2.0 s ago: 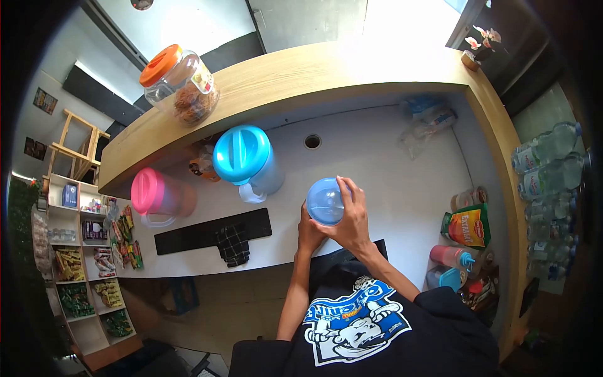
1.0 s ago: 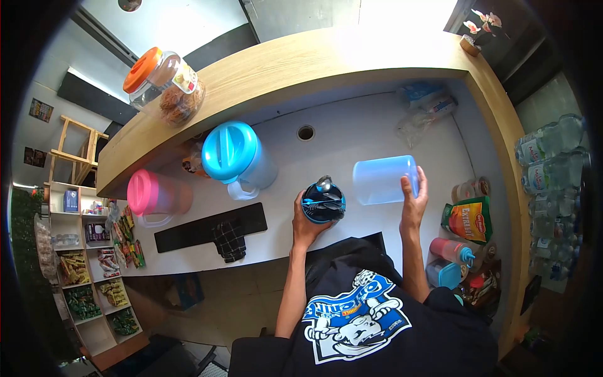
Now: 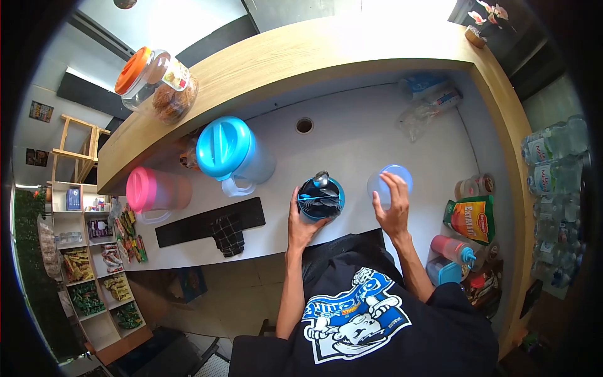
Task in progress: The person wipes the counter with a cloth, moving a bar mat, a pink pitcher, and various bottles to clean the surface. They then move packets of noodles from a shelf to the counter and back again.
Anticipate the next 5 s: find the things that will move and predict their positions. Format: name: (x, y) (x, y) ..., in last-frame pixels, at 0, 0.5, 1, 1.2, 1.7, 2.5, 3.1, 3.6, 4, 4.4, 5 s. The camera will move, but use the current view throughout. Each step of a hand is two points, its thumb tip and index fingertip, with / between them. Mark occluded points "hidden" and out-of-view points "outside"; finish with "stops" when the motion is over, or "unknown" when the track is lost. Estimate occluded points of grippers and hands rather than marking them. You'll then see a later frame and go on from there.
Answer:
black spoon: hidden hidden (337, 212) (351, 206) (309, 187) hidden hidden hidden hidden hidden hidden
black spoon: hidden hidden hidden hidden hidden (317, 201) (332, 185) (317, 189) hidden hidden hidden
black utensil: hidden hidden hidden hidden hidden hidden hidden hidden hidden (326, 205) (316, 189)
left hand: (331, 219)/(298, 188) (307, 211)/(300, 199) (304, 210)/(297, 200) (303, 214)/(296, 201) stops
right hand: (373, 195)/(384, 174) (332, 207)/(340, 188) (346, 214)/(350, 202) (371, 205)/(369, 197) (320, 187)/(312, 179) (315, 208)/(316, 193) (348, 192)/(348, 187) (324, 197)/(321, 190) (328, 209)/(331, 201) (334, 207)/(333, 202) (325, 192)/(320, 185)

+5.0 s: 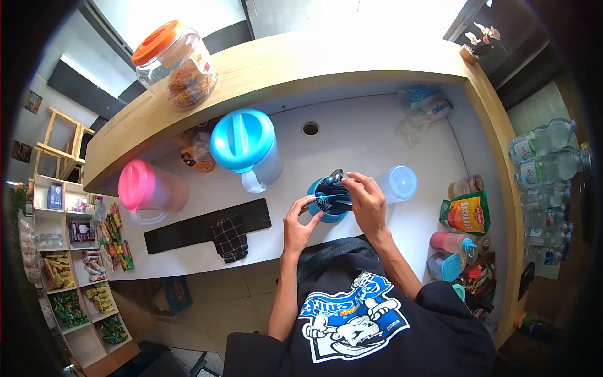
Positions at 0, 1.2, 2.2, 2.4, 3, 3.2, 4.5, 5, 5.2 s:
translucent blue cutlery holder cover: (397, 184) (397, 184) (397, 184) (397, 184) (397, 184) (397, 184) (396, 183) (392, 185) (380, 183)
black utensil: (342, 183) (363, 185) (333, 189) hidden hidden hidden hidden hidden hidden
left hand: (323, 213)/(314, 197) (322, 216)/(313, 199) (321, 215)/(314, 197) (322, 216)/(315, 198) (338, 216)/(318, 181) (341, 214)/(327, 179) (343, 221)/(305, 180) (350, 212)/(324, 177) (350, 210)/(326, 178)
right hand: (349, 186)/(347, 179) (373, 189)/(374, 184) (340, 199)/(335, 187) (335, 203)/(333, 187) (341, 186)/(337, 180) (345, 186)/(339, 185) (384, 187)/(414, 170) (408, 188)/(411, 174) (394, 187)/(402, 166)

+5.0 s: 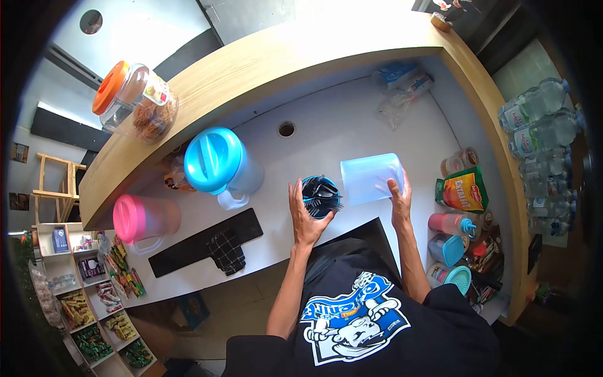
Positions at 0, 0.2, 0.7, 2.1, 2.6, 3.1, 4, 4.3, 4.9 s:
translucent blue cutlery holder cover: (372, 178) (357, 180) (331, 189) (317, 195) (310, 196) (307, 197) (306, 199) (307, 196) (310, 185)
blue cutlery holder with utensils: (319, 197) (316, 198) (320, 198) (314, 207) (311, 209) (312, 209) (313, 207) (314, 206) (309, 207)
left hand: (334, 211)/(301, 181) (335, 210)/(303, 181) (334, 208)/(303, 181) (332, 217)/(295, 185) (330, 216)/(290, 187) (328, 218)/(297, 188) (327, 214)/(298, 187) (329, 211)/(300, 187) (321, 211)/(295, 186)
right hand: (389, 180)/(394, 161) (373, 182)/(382, 155) (333, 204)/(350, 152) (314, 214)/(332, 160) (309, 218)/(319, 166) (308, 222)/(311, 174) (314, 221)/(313, 167) (304, 220)/(319, 167) (318, 213)/(322, 172)

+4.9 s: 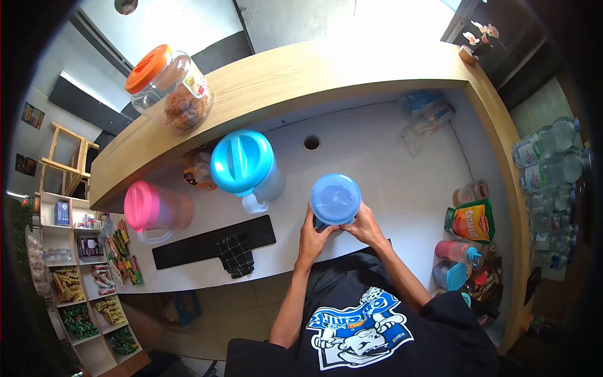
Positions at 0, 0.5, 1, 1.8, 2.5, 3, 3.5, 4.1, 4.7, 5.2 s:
translucent blue cutlery holder cover: (334, 200) (309, 142) (302, 140) stops
blue cutlery holder with utensils: (327, 221) (316, 174) (311, 172) (308, 171) (308, 171) (308, 171) hidden hidden hidden hidden
left hand: (339, 226)/(316, 199) (319, 170)/(292, 145) (310, 168)/(283, 149) (293, 264)/(294, 261) (276, 318)/(276, 317) (220, 356)/(222, 353) (186, 353)/(187, 351) (88, 341)/(85, 339) (70, 326)/(67, 328) (72, 324)/(67, 328)
right hand: (336, 228)/(345, 189) (316, 172)/(323, 134) (311, 170)/(318, 133) (349, 231)/(353, 205) (281, 276)/(277, 267) (220, 316)/(222, 310) (164, 309)/(168, 307) (84, 321)/(83, 316) (68, 322)/(65, 313) (66, 325)/(63, 313)

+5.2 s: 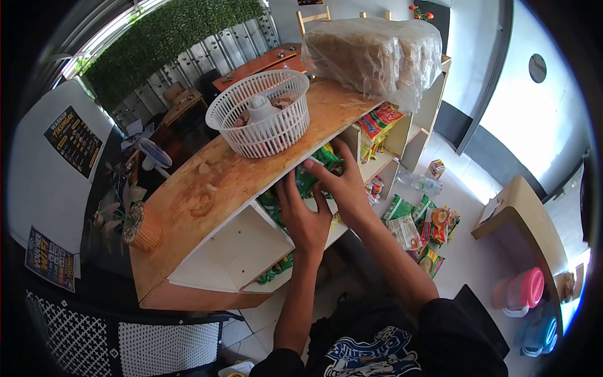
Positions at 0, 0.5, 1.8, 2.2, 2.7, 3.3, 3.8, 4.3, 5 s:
green noodle packets: (318, 168) (328, 168) (447, 270) (470, 252) (471, 242) stops
green and yellow noodle packets: hidden hidden hidden hidden hidden hidden (295, 186) (290, 189) (309, 189)
left hand: (316, 185)/(291, 163) (318, 204)/(304, 181) (449, 272)/(440, 256) (472, 252)/(466, 243) (471, 242)/(464, 233) (378, 245)/(376, 239) (304, 217)/(283, 202) (298, 217)/(278, 201) (302, 211)/(279, 194)
right hand: (308, 163)/(322, 141) (326, 169)/(336, 153) (451, 280)/(455, 274) (472, 260)/(476, 257) (471, 250)/(476, 251) (465, 254)/(466, 248) (325, 214)/(323, 178) (295, 195)/(293, 169) (306, 206)/(322, 177)

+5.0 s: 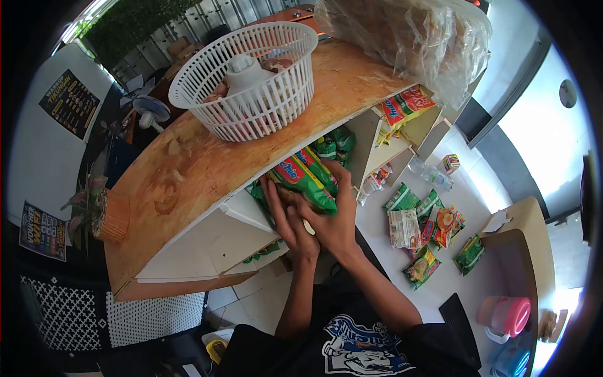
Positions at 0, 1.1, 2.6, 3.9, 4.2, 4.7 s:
green and yellow noodle packets: (304, 179) (474, 289) (476, 264) stops
green and yellow noodle packets: hidden hidden hidden (302, 179) (305, 180) (329, 205)
left hand: (293, 206)/(267, 179) (473, 289)/(474, 272) (441, 281)/(439, 275) (304, 213)/(286, 200) (300, 211)/(290, 198) (311, 228)/(303, 216)
right hand: (299, 200)/(323, 165) (478, 295)/(472, 292) (475, 284)/(478, 284) (314, 194)/(325, 183) (318, 197)/(326, 177) (326, 229)/(347, 203)

